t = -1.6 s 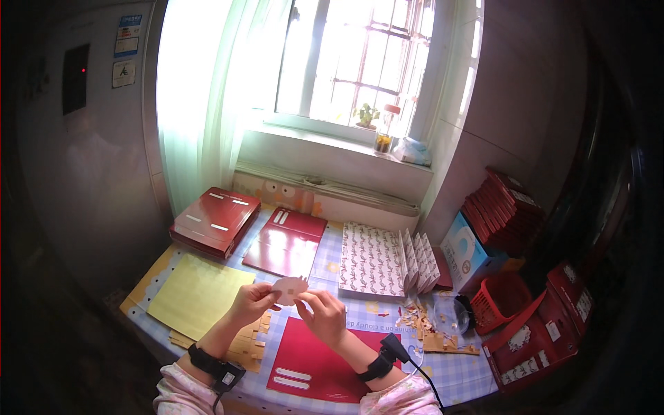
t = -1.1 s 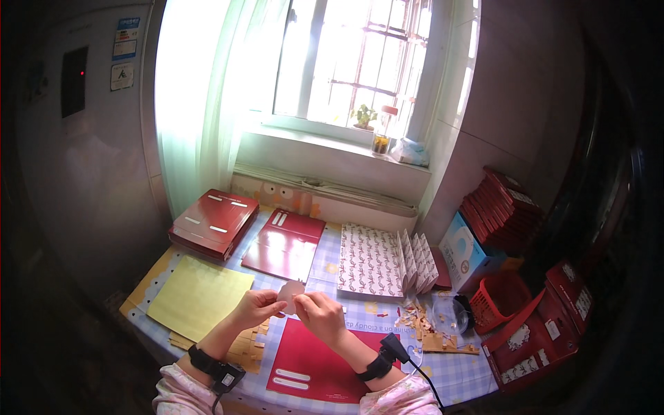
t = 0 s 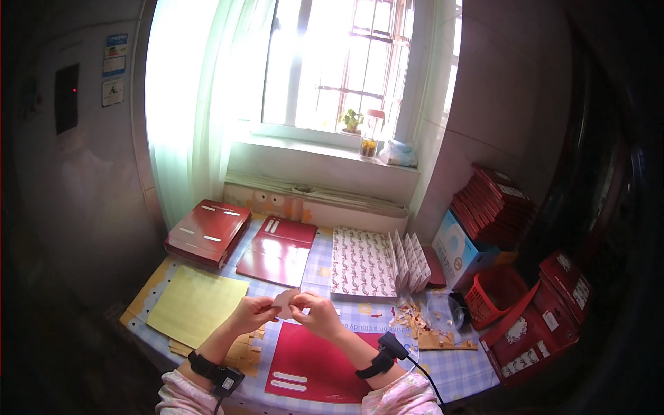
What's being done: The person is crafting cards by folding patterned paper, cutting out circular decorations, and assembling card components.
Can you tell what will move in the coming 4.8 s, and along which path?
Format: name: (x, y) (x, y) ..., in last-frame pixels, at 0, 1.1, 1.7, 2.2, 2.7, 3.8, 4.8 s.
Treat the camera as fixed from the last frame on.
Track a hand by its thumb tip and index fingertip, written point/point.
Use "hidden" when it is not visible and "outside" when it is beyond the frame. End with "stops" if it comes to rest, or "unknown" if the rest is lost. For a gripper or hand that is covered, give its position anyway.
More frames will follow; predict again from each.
round floral paper cutout: (286, 303) (346, 330) (378, 352) stops
left hand: (278, 309)/(281, 306) (324, 329)/(331, 327) (354, 350)/(357, 350) (350, 353)/(352, 352) (352, 356)/(348, 358) (352, 362)/(352, 360) (351, 361)/(354, 358)
right hand: (292, 308)/(292, 304) (390, 319)/(389, 320) (399, 340)/(397, 336) (399, 337)/(402, 332) (384, 348)/(387, 357) (384, 359)/(388, 364) (384, 357)/(389, 363)

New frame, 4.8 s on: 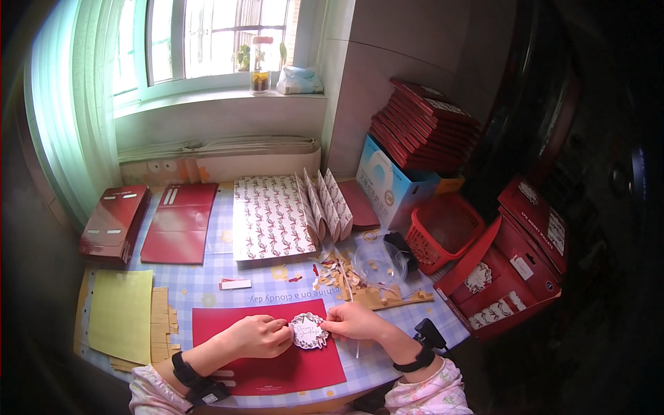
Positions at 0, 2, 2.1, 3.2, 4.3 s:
left hand: (282, 338)/(284, 335) (253, 317)/(254, 297) (254, 317)/(256, 297) (252, 322)/(251, 307) (236, 311)/(244, 310)
right hand: (320, 326)/(330, 330) (430, 201)/(431, 199) (436, 202)/(437, 201) (435, 222)/(438, 226) (265, 299)/(264, 283)

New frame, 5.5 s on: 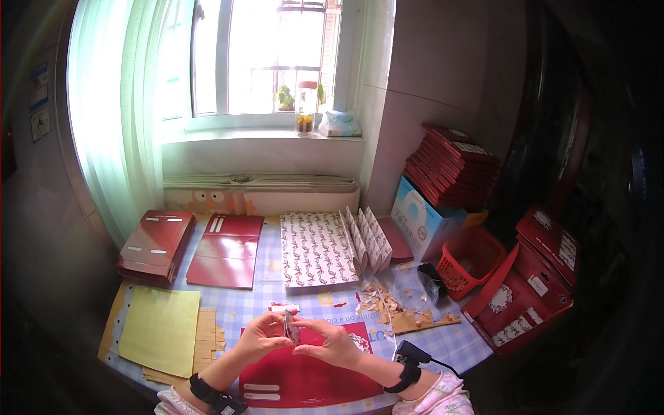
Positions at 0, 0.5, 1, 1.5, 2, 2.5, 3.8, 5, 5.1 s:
stack of round floral cutouts: (290, 328) (289, 327) (289, 326) (293, 329) (311, 305) (319, 305) stops
left hand: (289, 342)/(286, 323) (290, 341)/(286, 323) (289, 340)/(285, 322) (288, 341)/(285, 325) (264, 315)/(264, 303) (292, 335)/(288, 324) (281, 322)/(281, 315) (289, 360)/(275, 323) (290, 360)/(277, 322)
right hand: (296, 351)/(295, 323) (297, 350)/(295, 324) (297, 349)/(297, 319) (304, 349)/(295, 323) (330, 316)/(321, 310) (308, 338)/(309, 316) (326, 314)/(329, 307) (347, 355)/(341, 330) (349, 358)/(342, 331)

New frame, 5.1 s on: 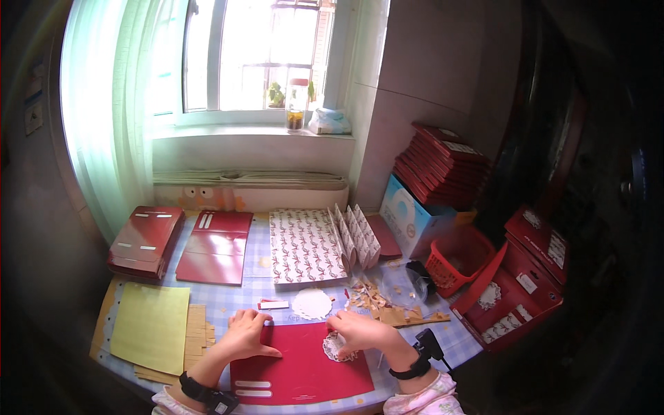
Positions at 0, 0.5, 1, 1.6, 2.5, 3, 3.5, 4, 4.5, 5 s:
round floral paper cutout: (340, 347) (340, 347) (340, 347) (342, 345) (337, 344) (335, 308) (326, 308) (319, 294) (309, 306) (298, 320)
red card sheet with white labels: (300, 364) (300, 364) (300, 364) (301, 361) (299, 360) (289, 299) (296, 314) (288, 307) (292, 329) (299, 324)
left hand: (280, 356)/(267, 319) (285, 359)/(278, 324) (287, 358)/(281, 322) (286, 358)/(279, 323) (287, 356)/(280, 320) (265, 315)/(221, 272) (277, 338)/(268, 299) (264, 320)/(270, 324) (281, 339)/(290, 332) (287, 343)/(278, 328)
right hand: (339, 354)/(331, 328) (339, 349)/(335, 329) (338, 326)/(338, 315) (357, 320)/(342, 304) (340, 342)/(329, 337) (344, 302)/(338, 292) (329, 301)/(327, 291) (312, 312)/(329, 288) (298, 341)/(299, 324) (317, 325)/(305, 319)

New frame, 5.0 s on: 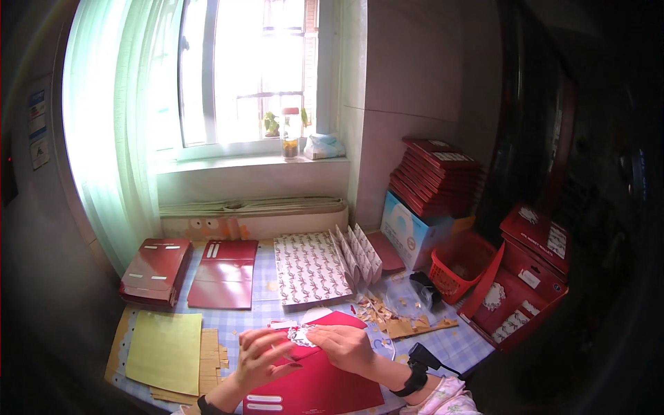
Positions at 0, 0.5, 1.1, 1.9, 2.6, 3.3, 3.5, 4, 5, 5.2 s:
round floral paper cutout: (303, 335) (292, 344) hidden hidden hidden hidden hidden hidden hidden hidden
red card sheet with white labels: (306, 340) (296, 349) (290, 354) (311, 327) (297, 320) (291, 331) (283, 308) (262, 267) (270, 273) (270, 273)
left hand: (296, 359)/(287, 345) (282, 355)/(280, 351) (251, 335)/(244, 340) (278, 339)/(278, 337) (268, 336)/(271, 336) (262, 336)/(262, 337) (236, 312)/(240, 317) (237, 309)/(244, 314) (252, 320)/(251, 320) (262, 332)/(259, 328)
right hand: (324, 341)/(313, 335) (319, 343)/(315, 341) (313, 352)/(330, 346) (301, 348)/(295, 340) (329, 326)/(322, 326) (337, 317)/(330, 311) (322, 304)/(321, 305) (275, 276)/(276, 279) (311, 374)/(309, 377) outside

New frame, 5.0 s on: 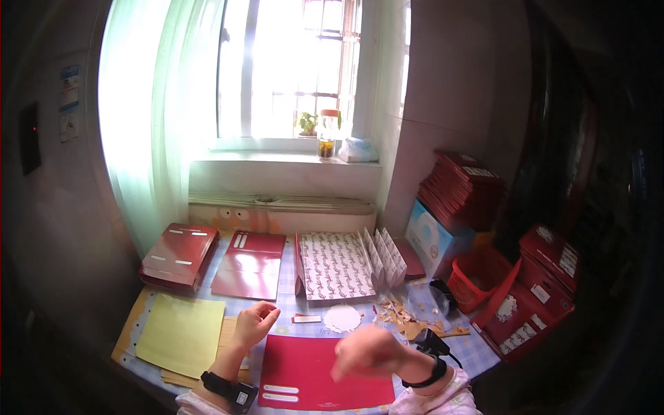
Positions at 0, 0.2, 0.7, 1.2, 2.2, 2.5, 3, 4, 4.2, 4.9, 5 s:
round floral paper cutout: hidden hidden hidden hidden hidden hidden hidden (339, 316) (339, 319) (354, 330) (356, 335)
small adhesive foam piece: hidden hidden hidden hidden (236, 349) (238, 352) (268, 345) (356, 322) (358, 319) (366, 323) (364, 327)
left hand: (275, 312)/(273, 312) (284, 324)/(281, 320) (227, 324)/(225, 316) (231, 350)/(223, 334) (231, 351)/(224, 335) (233, 353)/(224, 335) (234, 345)/(225, 333) (338, 334)/(322, 307) (337, 325)/(323, 306) (346, 322)/(346, 325) (349, 322)/(349, 328)
right hand: (343, 364)/(339, 367) outside outside (270, 370)/(261, 363) (244, 356)/(246, 354) (241, 350)/(242, 346) (271, 345)/(272, 343) (359, 320)/(359, 320) (361, 319)/(361, 318) (372, 330)/(373, 324) (372, 333)/(371, 327)

